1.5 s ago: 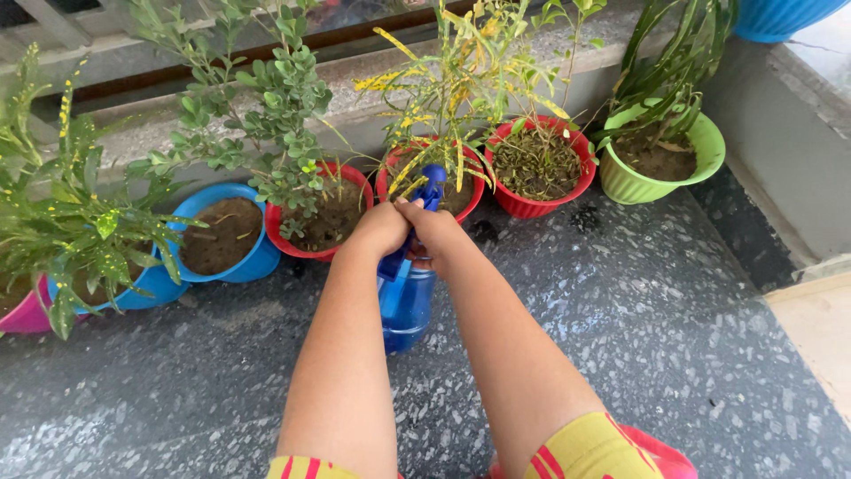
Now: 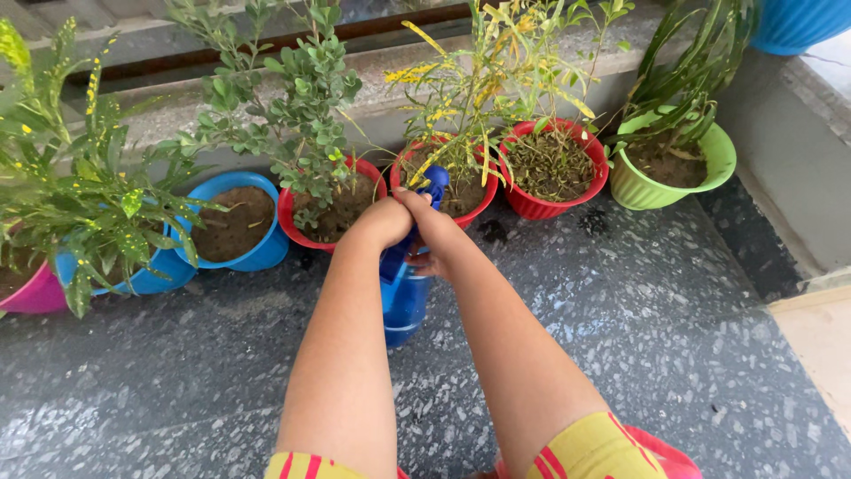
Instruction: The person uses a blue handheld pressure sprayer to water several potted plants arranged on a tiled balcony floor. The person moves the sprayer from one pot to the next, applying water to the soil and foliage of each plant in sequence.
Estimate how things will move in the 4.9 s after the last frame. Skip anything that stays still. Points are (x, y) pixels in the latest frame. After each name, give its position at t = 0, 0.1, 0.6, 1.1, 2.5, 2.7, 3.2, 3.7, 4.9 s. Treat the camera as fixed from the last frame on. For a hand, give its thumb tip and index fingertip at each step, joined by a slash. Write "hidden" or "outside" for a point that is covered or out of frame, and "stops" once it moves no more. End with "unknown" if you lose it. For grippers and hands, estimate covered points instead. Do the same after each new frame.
blue handheld pressure sprayer: (407, 273) (412, 269) (500, 231) (531, 235) (530, 238) (526, 237) (520, 235) (526, 237) (512, 241)
left hand: (430, 194)/(420, 212) (431, 204)/(426, 217) (524, 152)/(499, 194) (561, 155)/(533, 191) (553, 178)/(533, 199) (551, 179)/(531, 201) (547, 180)/(529, 200) (545, 186)/(531, 204) (536, 187)/(519, 203)
right hand: (400, 190)/(404, 221) (407, 190)/(409, 219) (506, 154)/(500, 195) (545, 156)/(536, 181) (537, 173)/(533, 186) (535, 172)/(533, 187) (528, 173)/(526, 186) (538, 173)/(535, 185) (522, 173)/(517, 190)

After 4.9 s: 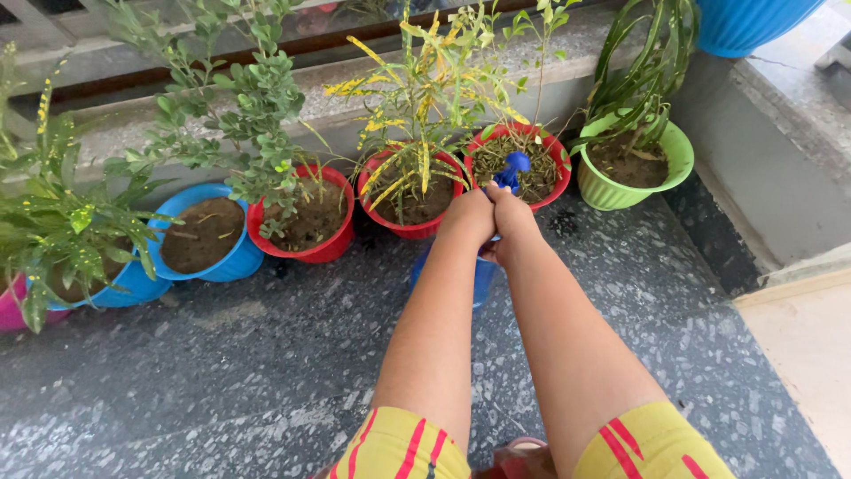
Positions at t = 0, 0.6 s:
blue handheld pressure sprayer: (484, 247) (438, 256)
left hand: (504, 193)/(490, 210) (442, 204)/(433, 213)
right hand: (489, 181)/(487, 197) (432, 186)/(427, 206)

